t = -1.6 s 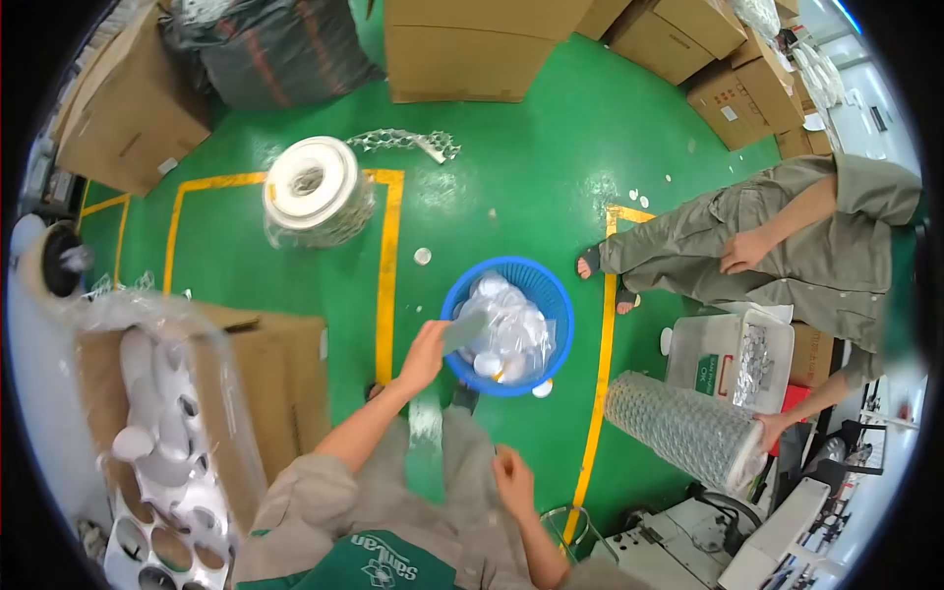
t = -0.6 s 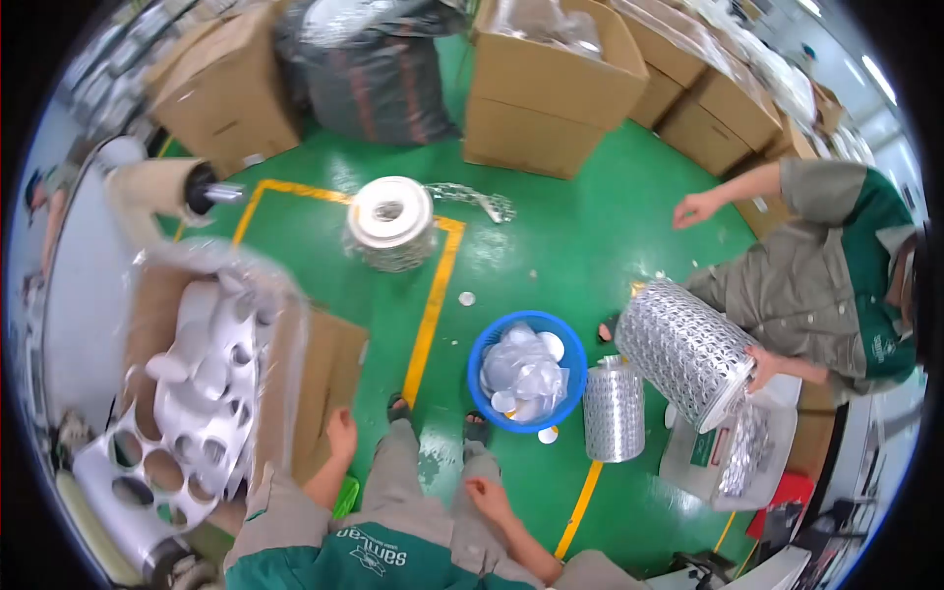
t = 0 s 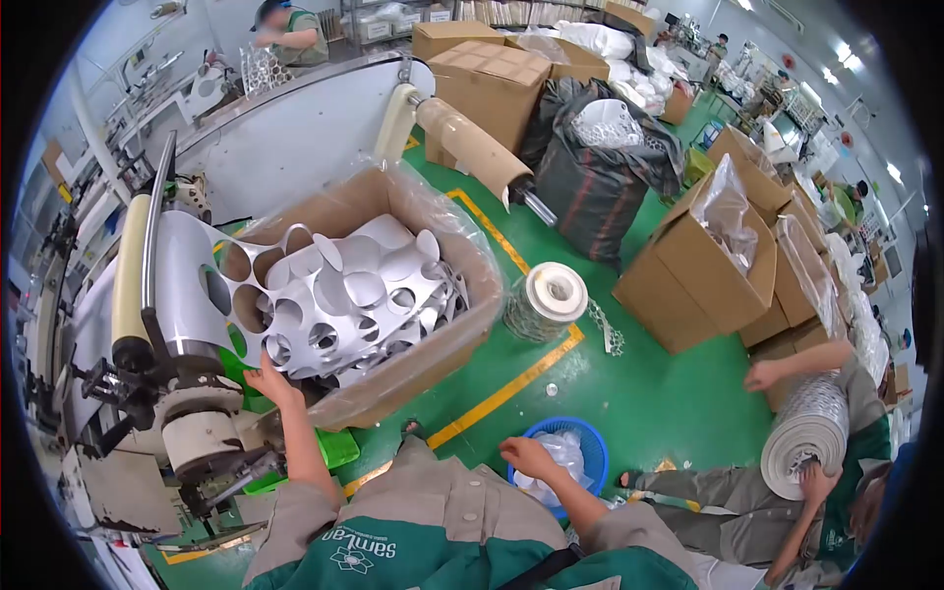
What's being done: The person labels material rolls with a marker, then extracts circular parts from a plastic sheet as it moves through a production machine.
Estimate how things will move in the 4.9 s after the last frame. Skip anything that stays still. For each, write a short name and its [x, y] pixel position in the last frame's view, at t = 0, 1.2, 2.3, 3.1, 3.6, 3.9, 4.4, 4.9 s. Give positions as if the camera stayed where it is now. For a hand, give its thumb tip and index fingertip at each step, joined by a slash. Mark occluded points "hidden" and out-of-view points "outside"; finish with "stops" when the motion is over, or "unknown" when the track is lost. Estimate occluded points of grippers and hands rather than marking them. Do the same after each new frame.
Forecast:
stack of white round plastic discs: hidden [187, 284] [257, 258] [213, 280] [203, 293] [244, 228] [215, 280] [186, 274]
white plastic sheet with circular cutouts: [265, 302] [224, 293] [202, 290] [207, 259] [209, 265] [216, 271] [211, 248] [198, 259]
left hand: [263, 351]/[249, 357] [199, 309]/[198, 310] [138, 532]/[138, 551] [208, 314]/[210, 295] [201, 313]/[198, 309] [182, 316]/[181, 313] [195, 313]/[200, 303] [168, 330]/[167, 322]
right hand: [505, 453]/[504, 446] [196, 293]/[185, 283] [258, 260]/[258, 261] [219, 273]/[216, 272] [207, 288]/[195, 276] [239, 237]/[237, 241] [216, 272]/[214, 275] [183, 274]/[176, 266]

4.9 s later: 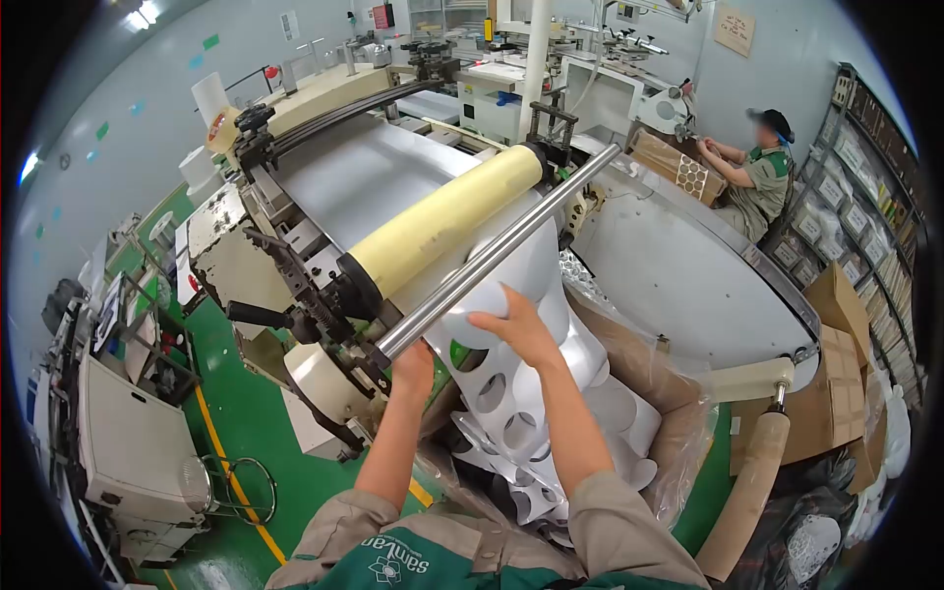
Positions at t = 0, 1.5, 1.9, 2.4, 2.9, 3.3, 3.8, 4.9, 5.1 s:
stack of white round plastic discs: [478, 316] [542, 327] [472, 329] [531, 319] [485, 341] [534, 323] [473, 341] [544, 353] [545, 339]
white plastic sheet with circular cutouts: [509, 295] [493, 327] [515, 296] [493, 327] [510, 295] [495, 299] [512, 292] [508, 314] [505, 315]
left hand: [410, 315]/[421, 302] [408, 315]/[422, 302] [438, 335]/[458, 325] [398, 314]/[413, 300] [458, 351]/[480, 345] [402, 315]/[420, 302] [444, 346]/[458, 341] [425, 333]/[438, 322] [408, 327]/[422, 315]
right hand: [474, 318]/[481, 290] [550, 333]/[548, 319] [472, 335]/[481, 305] [532, 326]/[528, 311] [485, 352]/[489, 335] [530, 335]/[538, 310] [477, 348]/[485, 322] [548, 348]/[545, 335] [547, 342]/[547, 325]

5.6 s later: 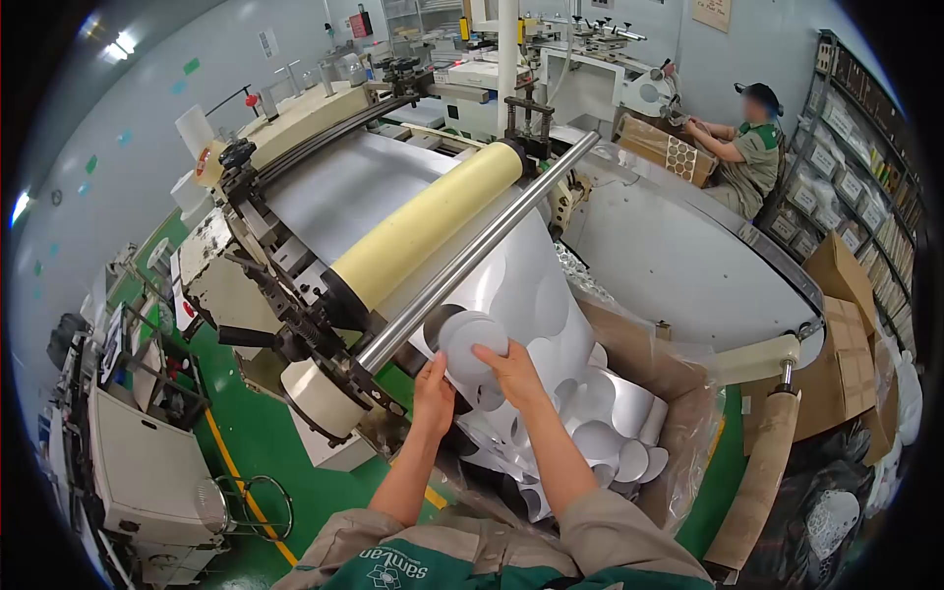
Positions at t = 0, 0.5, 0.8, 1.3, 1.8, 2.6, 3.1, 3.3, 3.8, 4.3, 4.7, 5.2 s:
stack of white round plastic discs: [475, 345] [484, 319] [473, 344] [482, 312] [526, 350] [491, 341] [482, 332] [471, 346] [526, 342] [491, 347] [510, 342] [514, 352]
white plastic sheet with circular cutouts: [509, 302] [515, 293] [508, 296] [474, 363] [486, 318] [496, 292] [492, 283] [495, 287] [489, 303] [500, 290] [495, 290] [498, 298]
left hand: [436, 355]/[453, 344] [405, 329]/[418, 314] [434, 352]/[449, 340] [392, 323]/[404, 307] [416, 343]/[426, 330] [442, 352]/[455, 341] [422, 333]/[437, 322] [440, 355]/[459, 345] [391, 319]/[407, 308] [443, 356]/[456, 344] [399, 321]/[414, 308] [424, 343]/[437, 332]
right hand: [480, 347]/[481, 334] [488, 327]/[490, 311] [481, 343]/[480, 330] [481, 321]/[486, 304] [529, 351]/[525, 340] [503, 348]/[498, 337] [486, 338]/[489, 316] [477, 349]/[481, 333] [526, 348]/[525, 329] [499, 351]/[495, 341] [514, 346]/[512, 330] [520, 352]/[516, 343]

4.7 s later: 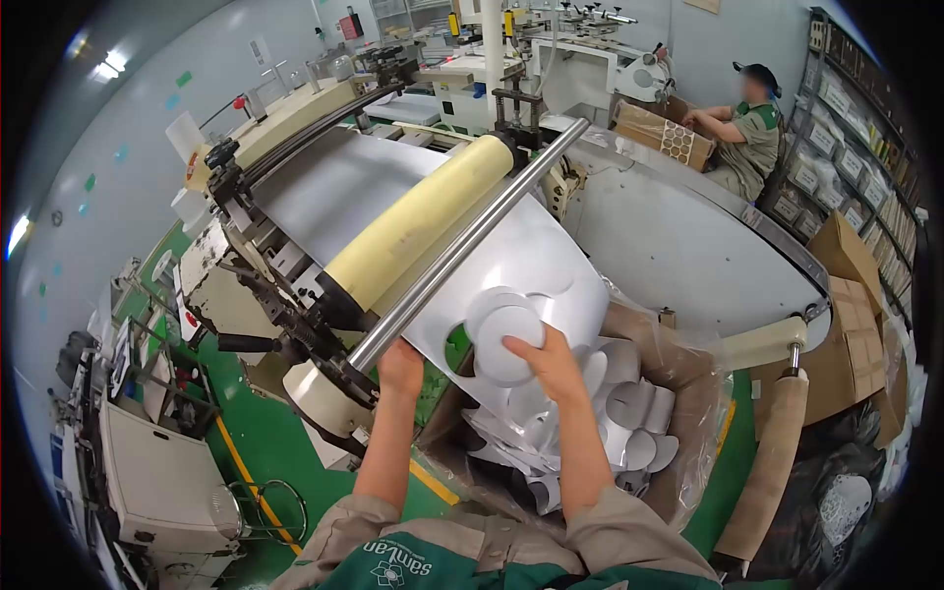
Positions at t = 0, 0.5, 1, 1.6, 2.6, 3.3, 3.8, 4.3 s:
stack of white round plastic discs: [506, 336] [513, 345] [485, 335] [537, 337] [511, 332] [562, 339] [463, 342] [539, 310]
white plastic sheet with circular cutouts: [490, 283] [494, 292] [498, 282] [487, 317] [481, 289] [495, 303] [496, 287] [495, 304]
left hand: [394, 320]/[410, 306] [421, 341]/[434, 329] [417, 332]/[433, 319] [393, 321]/[406, 304] [403, 327]/[413, 310] [398, 330]/[417, 317] [428, 342]/[444, 331] [396, 321]/[404, 305]
right hand: [509, 339]/[507, 324] [519, 346]/[515, 336] [487, 336]/[486, 321] [536, 340]/[532, 330] [518, 331]/[517, 314] [569, 334]/[557, 326] [469, 339]/[475, 324] [542, 306]/[540, 293]

